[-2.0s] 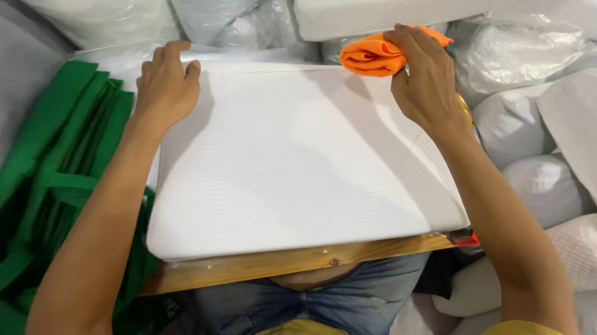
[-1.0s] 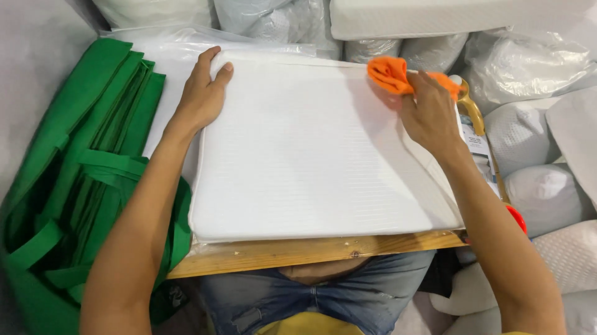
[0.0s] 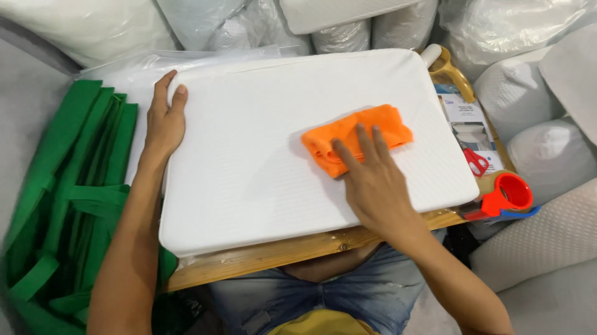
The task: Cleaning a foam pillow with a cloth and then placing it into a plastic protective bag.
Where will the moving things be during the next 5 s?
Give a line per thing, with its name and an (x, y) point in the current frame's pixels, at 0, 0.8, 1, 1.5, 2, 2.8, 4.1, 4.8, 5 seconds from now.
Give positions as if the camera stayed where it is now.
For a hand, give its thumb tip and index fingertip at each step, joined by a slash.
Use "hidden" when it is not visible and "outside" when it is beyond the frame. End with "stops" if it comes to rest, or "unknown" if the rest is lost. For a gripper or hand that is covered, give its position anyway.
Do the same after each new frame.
white foam pillow: (308, 149) (318, 149) (312, 148) (300, 151) (296, 147) (305, 151) (343, 181) (287, 175) (291, 182)
orange cloth: (356, 138) (417, 182) (479, 149) (411, 133) (430, 121) (431, 69) (424, 296) (497, 206) (352, 189)
left hand: (180, 87)/(173, 75) (276, 169)/(267, 135) (274, 171)/(265, 139) (267, 183)/(258, 147) (268, 182)/(260, 147) (272, 181)/(265, 147) (256, 63)/(219, 43) (294, 71)/(281, 53) (291, 69)/(285, 54)
right hand: (354, 170)/(335, 142) (449, 227)/(403, 201) (500, 177)/(473, 165) (441, 175)/(408, 140) (448, 145)/(421, 127) (449, 89)/(421, 76) (414, 325)/(410, 297) (510, 223)/(499, 176) (384, 195)/(385, 175)

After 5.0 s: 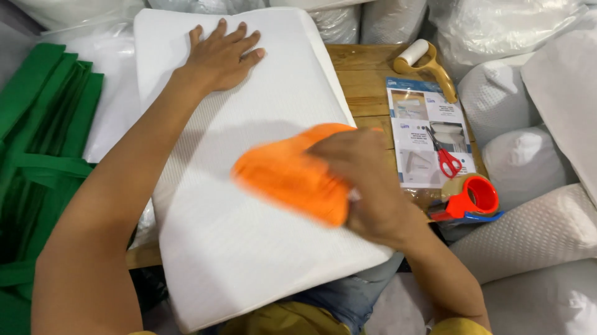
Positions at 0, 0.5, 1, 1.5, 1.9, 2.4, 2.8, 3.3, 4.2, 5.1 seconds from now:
white foam pillow: (257, 167) (265, 163) (266, 158) (267, 152) (271, 154) (272, 149) (270, 154) (265, 154) (261, 158) (270, 128)
orange cloth: (297, 175) (393, 129) (208, 169) (383, 51) (209, 100) (283, 3) (321, 20) (305, 45) (461, 239) (373, 225)
right hand: (329, 184)/(331, 163) (427, 149)/(383, 119) (242, 168)/(194, 180) (408, 62)/(398, 61) (233, 108)/(206, 107) (302, 30)/(286, 21) (354, 30)/(348, 32) (330, 64)/(314, 41) (467, 240)/(452, 219) (345, 219)/(354, 204)

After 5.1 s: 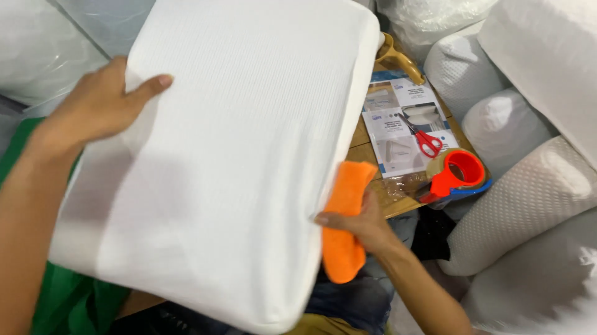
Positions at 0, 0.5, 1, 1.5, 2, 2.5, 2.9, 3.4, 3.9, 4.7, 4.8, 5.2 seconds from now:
white foam pillow: (224, 149) (229, 161) (221, 171) (217, 172) (216, 174) (220, 170) (210, 170) (206, 162) (209, 165) (218, 163) stops
orange cloth: (346, 220) (255, 280) (270, 184) (394, 125) (300, 111) (407, 70) (408, 98) (373, 161) (390, 143) (378, 81) stops
left hand: (168, 77)/(147, 73) (221, 77)/(210, 55) (230, 74)/(213, 76) (231, 77)/(215, 77) (230, 77)/(215, 79) (231, 78)/(231, 57) (339, 66)/(342, 56) (363, 50)/(349, 60) (348, 48)/(339, 54) (326, 59)/(339, 64) (320, 59)/(334, 61) (331, 64)/(335, 71)
right hand: (317, 219)/(325, 204) (234, 303)/(254, 279) (295, 203)/(270, 196) (406, 133)/(384, 128) (311, 133)/(303, 131) (428, 64)/(435, 68) (419, 89)/(425, 87) (386, 152)/(389, 151) (402, 130)/(412, 122) (455, 133)/(438, 134) (456, 140)/(444, 135) (442, 145)/(446, 145)

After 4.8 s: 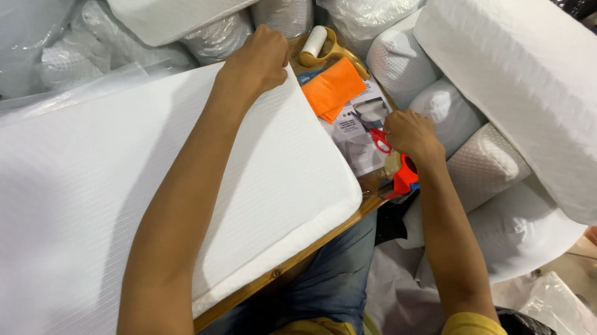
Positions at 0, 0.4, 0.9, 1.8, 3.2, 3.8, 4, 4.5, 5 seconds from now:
white foam pillow: (168, 195) (164, 196) (165, 195) (163, 197) (156, 226) (163, 214) (160, 216) (161, 220) (156, 223)
orange cloth: (333, 88) (333, 88) (333, 88) (333, 88) (326, 84) (388, 52) (385, 56) (211, 76) (286, 131)
red-handled scissors: (378, 138) (375, 137) (360, 91) (314, 108) hidden (375, 126) stops
left hand: (266, 67)/(281, 68) (279, 72)/(284, 79) (298, 61)/(298, 66) (302, 55)/(300, 61) (69, 191)/(42, 143) (90, 176)/(51, 132) (90, 174)/(53, 131) (83, 171)/(49, 133) (87, 174)/(50, 132)
right hand: (407, 137)/(396, 133) (393, 141)/(398, 141) (364, 110)/(374, 110) (316, 113)/(332, 131) (338, 98)/(342, 93) (404, 57)/(415, 62) (393, 45)/(388, 37) (245, 116)/(240, 99) (311, 132)/(286, 138)

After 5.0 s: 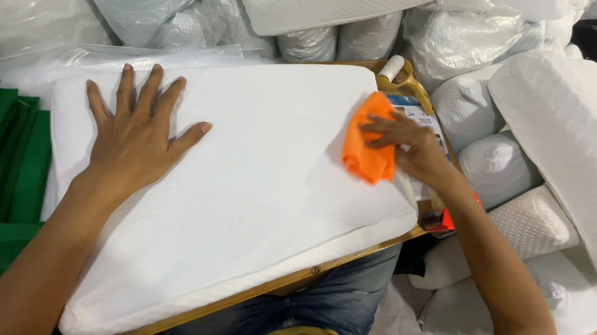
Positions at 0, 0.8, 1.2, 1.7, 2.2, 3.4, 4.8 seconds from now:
white foam pillow: (233, 186) (228, 181) (234, 182) (244, 178) (258, 178) (266, 151) (252, 151)
orange cloth: (369, 138) (377, 79) (386, 93) (453, 246) (411, 162) (425, 134) (424, 154)
left hand: (205, 124)/(179, 81) (203, 122)/(178, 80) (204, 117)/(176, 78) (201, 120)/(175, 83) (79, 144)/(57, 178) (115, 189)/(86, 181) (190, 190)/(200, 166)
right hand: (393, 145)/(369, 144) (408, 82)/(385, 82) (398, 125)/(387, 115) (474, 234)/(459, 235) (406, 148)/(396, 151) (410, 139)/(420, 119) (416, 169)/(434, 152)

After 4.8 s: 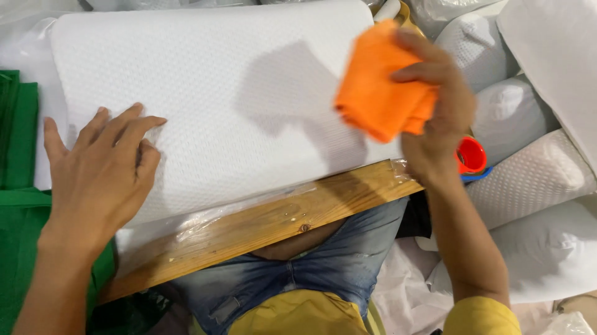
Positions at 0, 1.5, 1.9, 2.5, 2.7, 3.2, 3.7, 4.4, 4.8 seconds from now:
white foam pillow: (219, 107) (212, 98) (210, 100) (211, 108) (205, 110) (206, 109) (206, 106) (231, 119) (244, 116)
orange cloth: (384, 84) (338, 60) (434, 35) (276, 78) (318, 58) (341, 3) (327, 16) (399, 86) (400, 92)
left hand: (151, 146)/(162, 123) (209, 138)/(211, 111) (210, 138)/(212, 110) (210, 142)/(210, 112) (210, 141)/(209, 112) (211, 141)/(210, 112) (209, 142)/(209, 114) (194, 137)/(179, 105) (111, 97)/(79, 143)
right hand: (374, 101)/(394, 79) (378, 73)/(336, 73) (456, 35)/(458, 52) (256, 63)/(280, 51) (313, 48)/(332, 38) outside (327, 3)/outside (400, 55)/(392, 63) (385, 83)/(384, 77)

